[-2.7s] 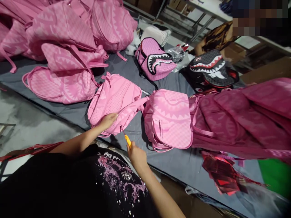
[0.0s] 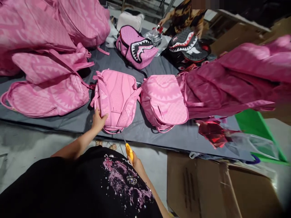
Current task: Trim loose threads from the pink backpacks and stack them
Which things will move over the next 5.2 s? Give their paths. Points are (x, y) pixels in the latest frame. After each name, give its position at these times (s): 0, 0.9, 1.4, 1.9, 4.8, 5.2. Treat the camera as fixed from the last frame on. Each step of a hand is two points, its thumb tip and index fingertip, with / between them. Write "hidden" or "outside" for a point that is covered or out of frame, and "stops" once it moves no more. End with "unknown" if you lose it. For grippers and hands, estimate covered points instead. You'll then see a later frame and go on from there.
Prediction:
yellow-handled thread trimming tool: (129, 150) (121, 137) (121, 135) (121, 139) hidden (133, 136)
pink patterned backpack: (116, 100) (117, 97) (115, 98) (115, 98) (116, 91) (115, 95)
left hand: (110, 114)/(106, 107) (115, 122)/(120, 115) (115, 121)/(120, 116) (118, 119)/(122, 115) (120, 87)/(113, 92) (119, 87)/(113, 91)
right hand: (129, 155)/(128, 150) (120, 143)/(121, 140) (120, 142)/(122, 141) (121, 144)/(122, 143) unknown

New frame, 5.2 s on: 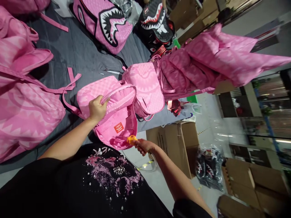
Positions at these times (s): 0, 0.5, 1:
yellow-handled thread trimming tool: (132, 140) (131, 132) hidden
pink patterned backpack: (107, 110) (115, 108) (118, 109)
left hand: (109, 98)/(102, 105) (118, 102)/(108, 107) (122, 102)/(114, 105)
right hand: (132, 137)/(137, 144) (133, 129)/(129, 133) unknown

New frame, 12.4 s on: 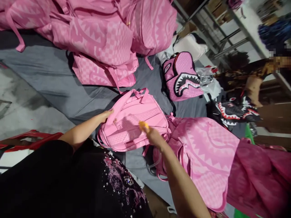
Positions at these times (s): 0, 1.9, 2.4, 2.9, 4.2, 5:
yellow-handled thread trimming tool: (144, 127) (165, 150) (159, 165) (133, 176) (128, 152) (130, 150)
left hand: (114, 110)/(116, 116) (127, 149)/(132, 137) (129, 143)/(134, 137) (115, 120)/(114, 118) (118, 117)/(119, 123) (118, 117)/(121, 122)
right hand: (139, 128)/(141, 136) (165, 149)/(165, 156) (169, 163)/(168, 167) (134, 180)/(135, 182) (125, 155)/(127, 157) (128, 147)/(130, 151)

